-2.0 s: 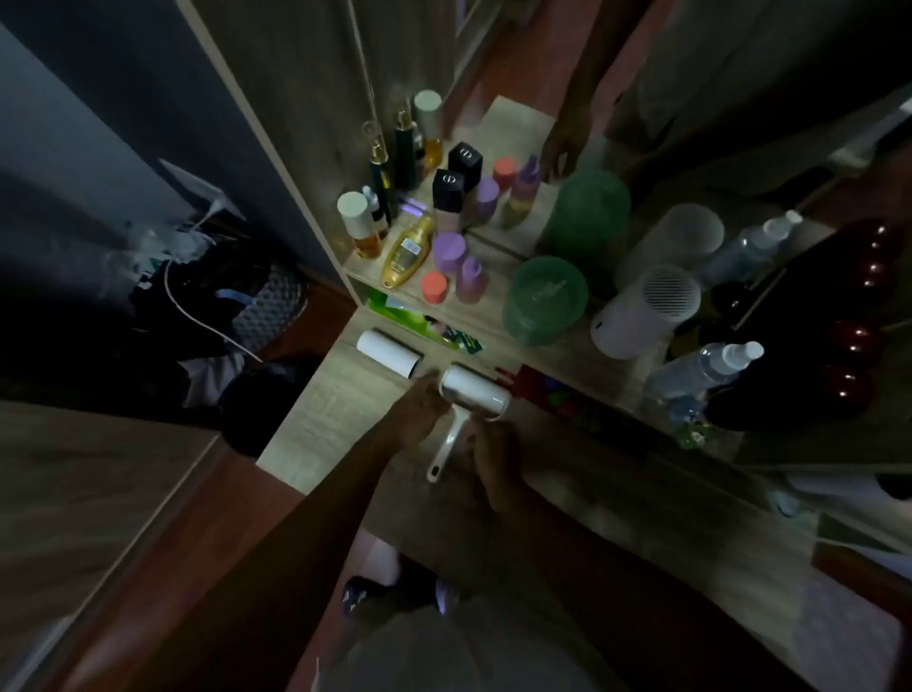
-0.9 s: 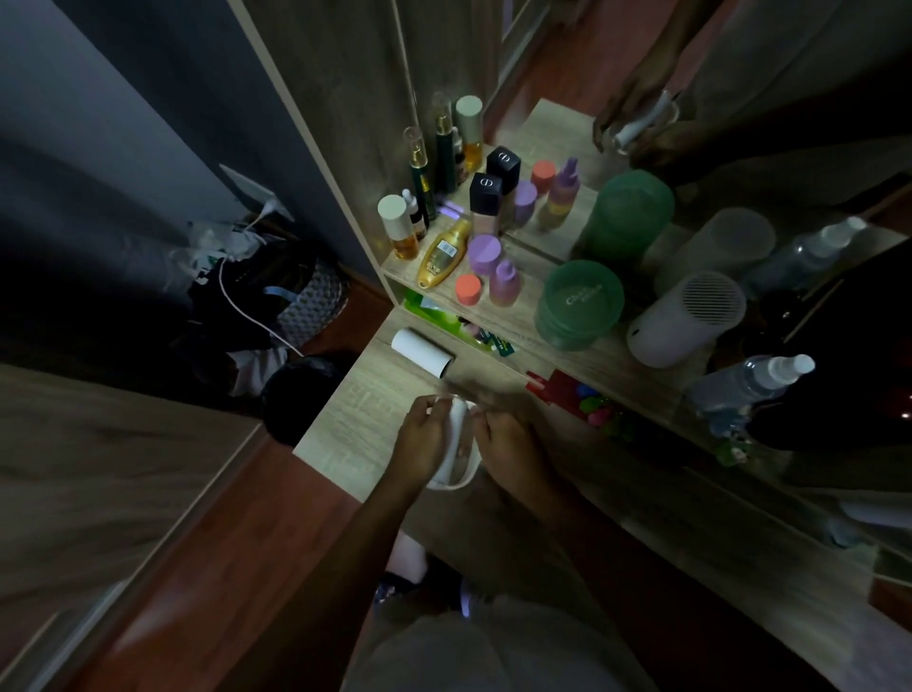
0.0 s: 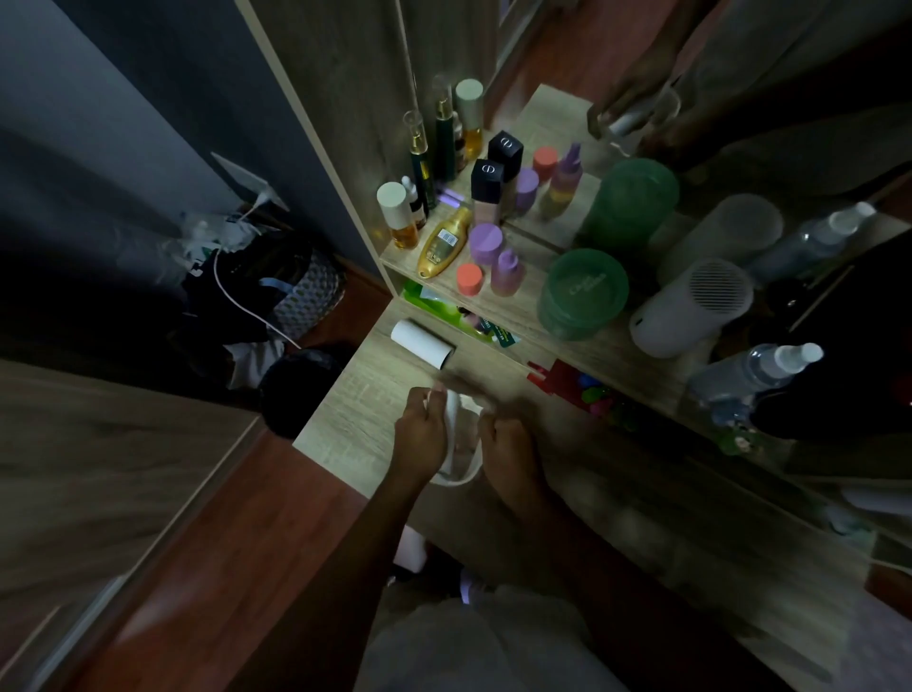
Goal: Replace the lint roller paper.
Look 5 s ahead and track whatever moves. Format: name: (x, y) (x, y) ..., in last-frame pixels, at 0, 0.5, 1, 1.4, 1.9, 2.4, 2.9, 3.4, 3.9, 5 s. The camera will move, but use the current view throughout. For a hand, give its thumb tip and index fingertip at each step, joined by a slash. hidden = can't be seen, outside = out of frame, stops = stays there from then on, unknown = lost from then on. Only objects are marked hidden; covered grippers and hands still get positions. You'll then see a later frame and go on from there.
white lint roller handle: (479, 451) (498, 467) (498, 470) stops
thin white lint roll: (450, 432) (445, 426) (443, 438) (450, 443) (446, 445) (447, 436) (445, 442) (437, 448) (424, 432) (415, 384)
round white end cap: hidden hidden hidden hidden hidden (461, 407) (460, 417) (472, 428) (487, 395) (471, 380)
left hand: (438, 386)/(440, 396) (434, 378)/(441, 392) (435, 385)/(434, 408) (447, 400)/(445, 406) (444, 404)/(439, 421) (449, 408)/(446, 410) (452, 416)/(440, 419) (451, 424)/(451, 430) (431, 408)/(437, 430) (417, 374)/(400, 372)
right hand: (453, 461)/(465, 456) (479, 443)/(500, 455) (502, 438)/(502, 455) (475, 399)/(467, 395) (466, 408)/(460, 409) (475, 407)/(468, 410) (464, 416)/(457, 406) (466, 432)/(459, 413) (487, 393)/(487, 389) (443, 422)/(450, 395)

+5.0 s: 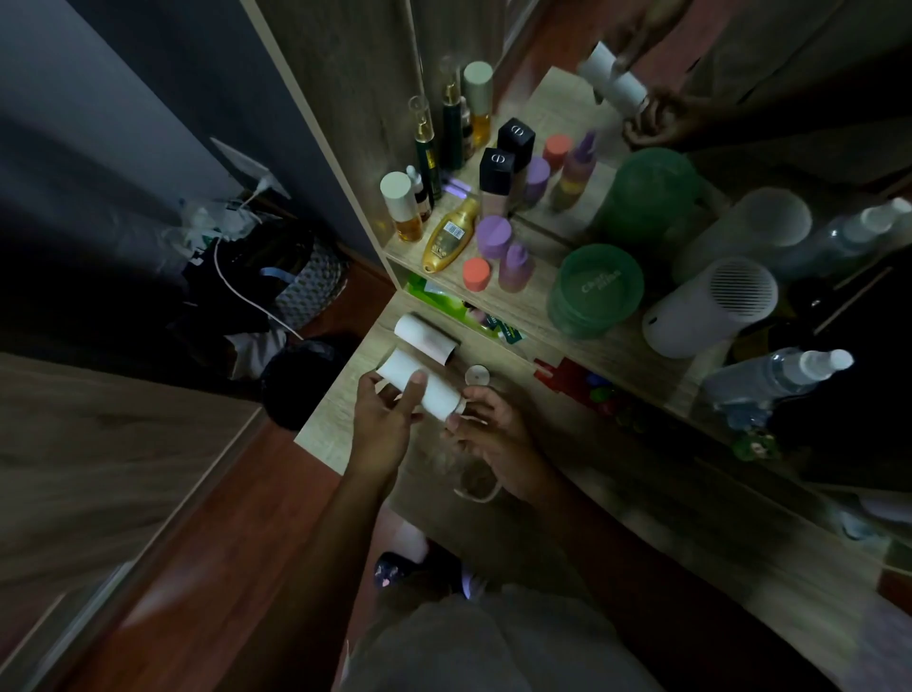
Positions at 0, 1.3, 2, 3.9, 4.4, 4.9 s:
thin white lint roll: (419, 384) (420, 394) (369, 410) (329, 416) (342, 385) (342, 385)
round white end cap: (459, 407) (507, 400) stops
left hand: (421, 373)/(403, 370) (408, 389)/(387, 380) (330, 417)/(317, 415) unknown
right hand: (447, 422)/(455, 395) (489, 411)/(508, 390) (378, 407)/(371, 418) (318, 420)/(327, 415) (280, 400)/(290, 394) (323, 350)/(322, 333)

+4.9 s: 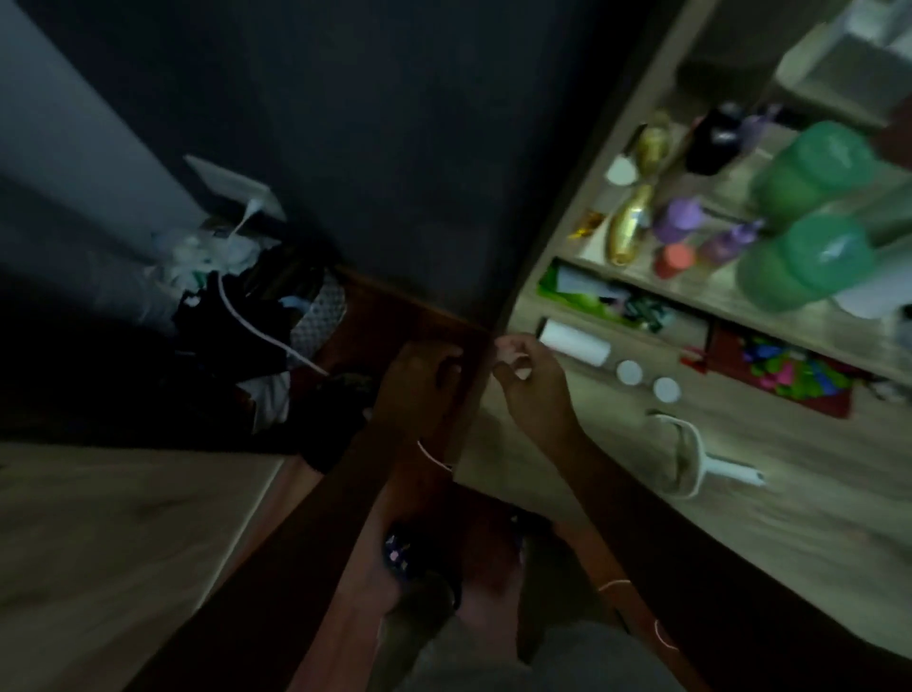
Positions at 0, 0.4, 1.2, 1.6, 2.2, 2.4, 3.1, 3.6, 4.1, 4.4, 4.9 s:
thick white lint roll: (574, 342) (583, 345) (606, 381) (627, 374) (657, 389) (637, 393) (595, 408) (568, 422) (589, 428) (603, 417) (629, 410)
round white end cap: (628, 372) (629, 374) (631, 357) (640, 358) (643, 356) (611, 356) (551, 393) (521, 418) (540, 413) (555, 393) (586, 373)
round white end cap: (665, 390) hidden hidden hidden hidden (668, 390) (665, 386) (675, 435) (675, 455) (674, 446) (669, 447)
left hand: (454, 365)/(455, 355) (576, 376)/(585, 348) (621, 403)/(593, 356) (642, 396)/(621, 341) (683, 389)/(657, 346) (668, 378)/(612, 348) (605, 386)/(588, 394) (572, 403)/(567, 407) (599, 407)/(578, 409) (626, 394)/(584, 390) (661, 395)/(606, 369)
right hand: (498, 369)/(497, 350) (641, 395)/(643, 372) (653, 369)/(651, 350) (667, 367)/(663, 349) (685, 372)/(669, 357) (674, 391)/(672, 370) (668, 390)/(675, 383) (678, 427)/(686, 416) (676, 446)/(689, 432) (676, 438)/(696, 429) (707, 430)/(692, 435)

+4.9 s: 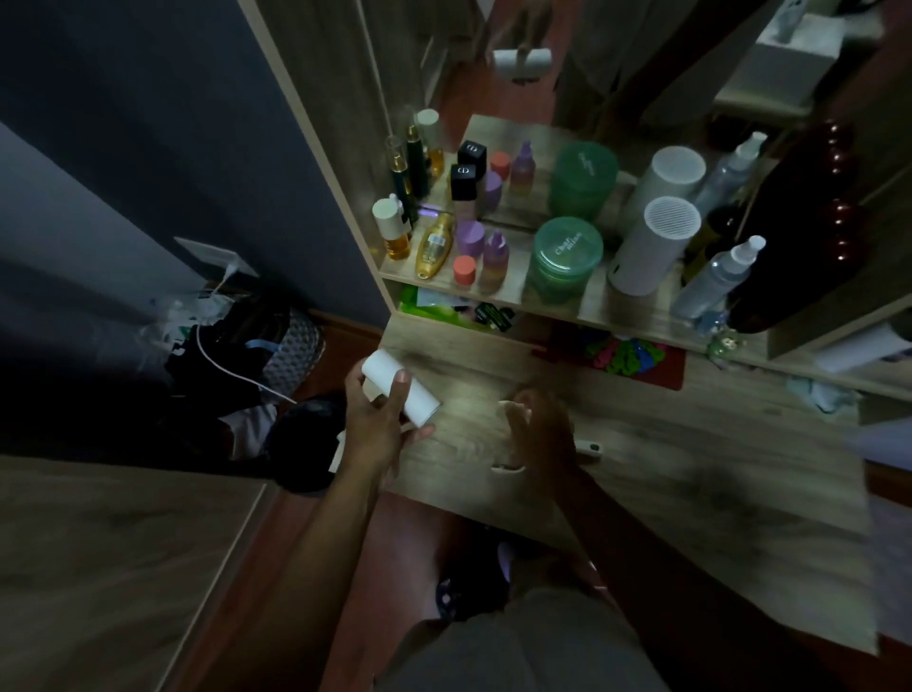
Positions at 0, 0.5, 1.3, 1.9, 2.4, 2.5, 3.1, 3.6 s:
white lint roller handle: (524, 439) (529, 441) (436, 357) (417, 349) (418, 357) (418, 360) (433, 369) (426, 368)
thick white lint roll: (400, 388) (410, 399) (342, 374) (328, 371) (341, 377) (341, 381) (371, 397) (358, 386)
round white end cap: (370, 362) (382, 372) hidden hidden hidden hidden (342, 335) (335, 327)
round white end cap: (429, 414) (437, 424) (368, 415) (357, 421) (366, 435) (367, 438) hidden hidden
left hand: (407, 372)/(381, 358) (415, 381)/(390, 369) (332, 352)/(334, 331) (320, 355)/(312, 320) (338, 364)/(325, 322) (342, 371)/(331, 327) (379, 393)/(341, 321) (374, 384)/(318, 313)
right hand: (510, 405)/(516, 413) (531, 448)/(533, 439) (411, 350)/(444, 377) (383, 337)/(417, 368) (372, 311)/(397, 352) (369, 311)/(394, 355) (371, 285)/(395, 320) (369, 282)/(383, 309)

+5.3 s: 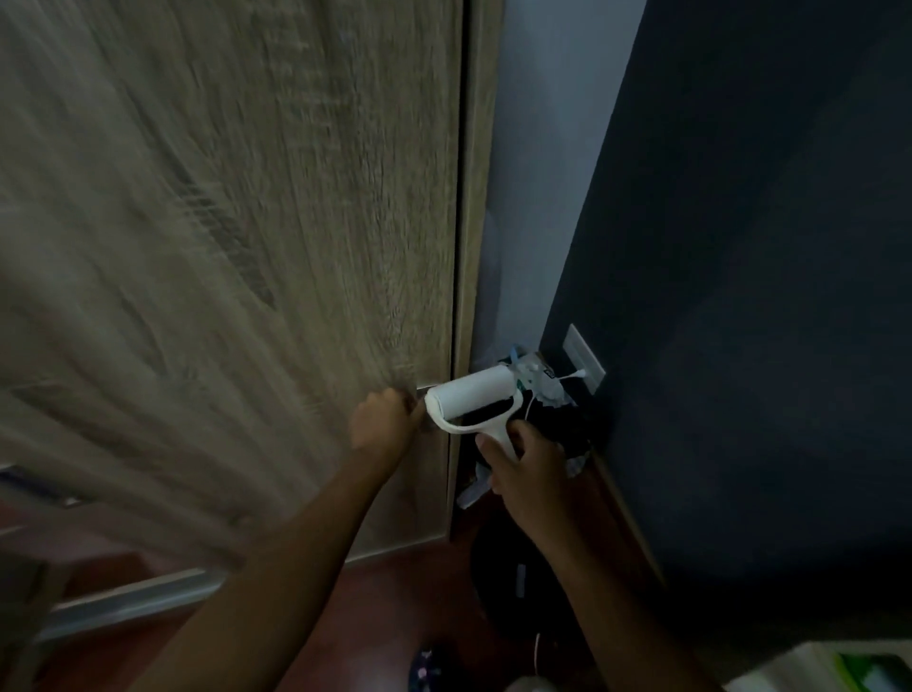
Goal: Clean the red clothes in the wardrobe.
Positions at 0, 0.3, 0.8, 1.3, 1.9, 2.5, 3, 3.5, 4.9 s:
white lint roller handle: (493, 427) (475, 408) (410, 400) (269, 371) (123, 316) (96, 279) (127, 213) (81, 299) (135, 241)
thick white lint roll: (472, 392) (453, 372) (375, 369) (221, 341) (65, 280) (34, 236) (66, 174) (9, 275) (56, 208)
round white end cap: (433, 404) (414, 388) (335, 396) (170, 376) (6, 303) outside (30, 174) outside (28, 204)
wooden sliding wardrobe door: (271, 271) (258, 277) (23, 285) outside outside outside outside stops
red short-sleeved shirt: hidden hidden hidden (119, 285) (119, 285) (119, 285) (119, 285) (61, 285) (75, 293)
left hand: (422, 404)/(411, 418) (422, 408)/(398, 420) (308, 415)/(293, 437) (29, 283)/outside outside outside (76, 267)/(56, 279) outside outside
right hand: (483, 435)/(489, 445) (465, 417)/(472, 425) (400, 412)/(409, 420) (256, 386)/(273, 398) (102, 327)/(118, 343) (75, 291)/(84, 307) (113, 223)/(114, 242) (77, 313)/(73, 316) (142, 248)/(131, 251)

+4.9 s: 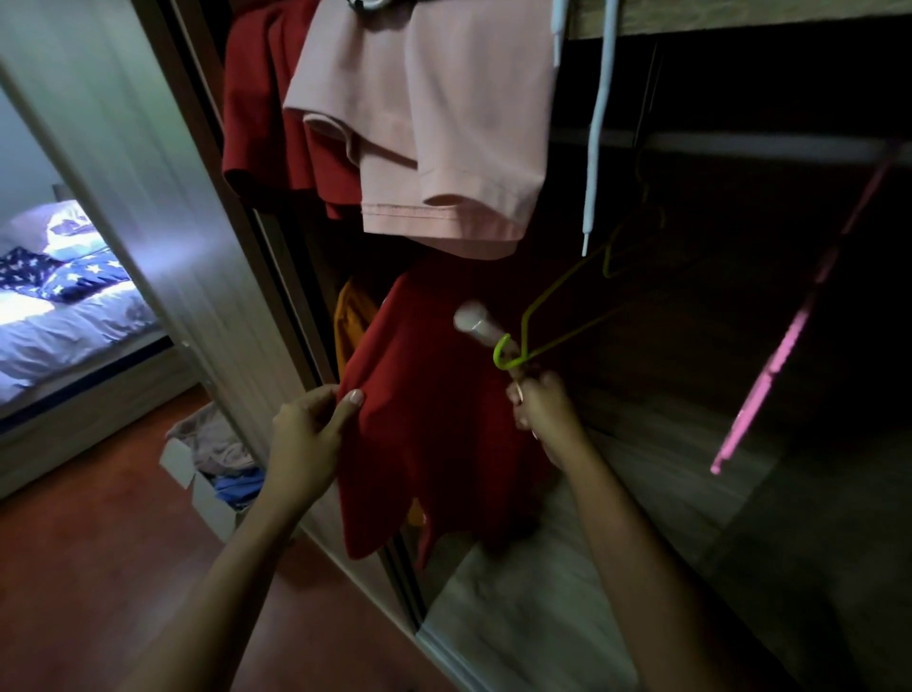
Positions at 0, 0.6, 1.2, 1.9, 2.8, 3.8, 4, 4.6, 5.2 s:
white lint roller handle: (513, 371) (463, 437) (560, 342) (497, 400) (466, 505) (415, 502) (438, 470) (504, 416) (452, 489)
thick white lint roll: (480, 325) (415, 433) (549, 300) (463, 387) (444, 497) (373, 492) (393, 463) (471, 375) (437, 476)
round white end cap: (467, 317) (407, 433) hidden hidden hidden (352, 513) (378, 478) (454, 385) hidden
red short-sleeved shirt: (449, 399) (452, 388) (462, 395) (430, 382) (453, 384) (459, 386) (460, 386) (452, 389) (446, 376)
right hand: (514, 378)/(505, 379) (465, 446)/(455, 446) (562, 348)/(554, 339) (504, 401)/(490, 413) (470, 520)/(471, 514) (420, 519)/(416, 502) (445, 486)/(438, 470) (498, 436)/(490, 444) (450, 511)/(451, 499)

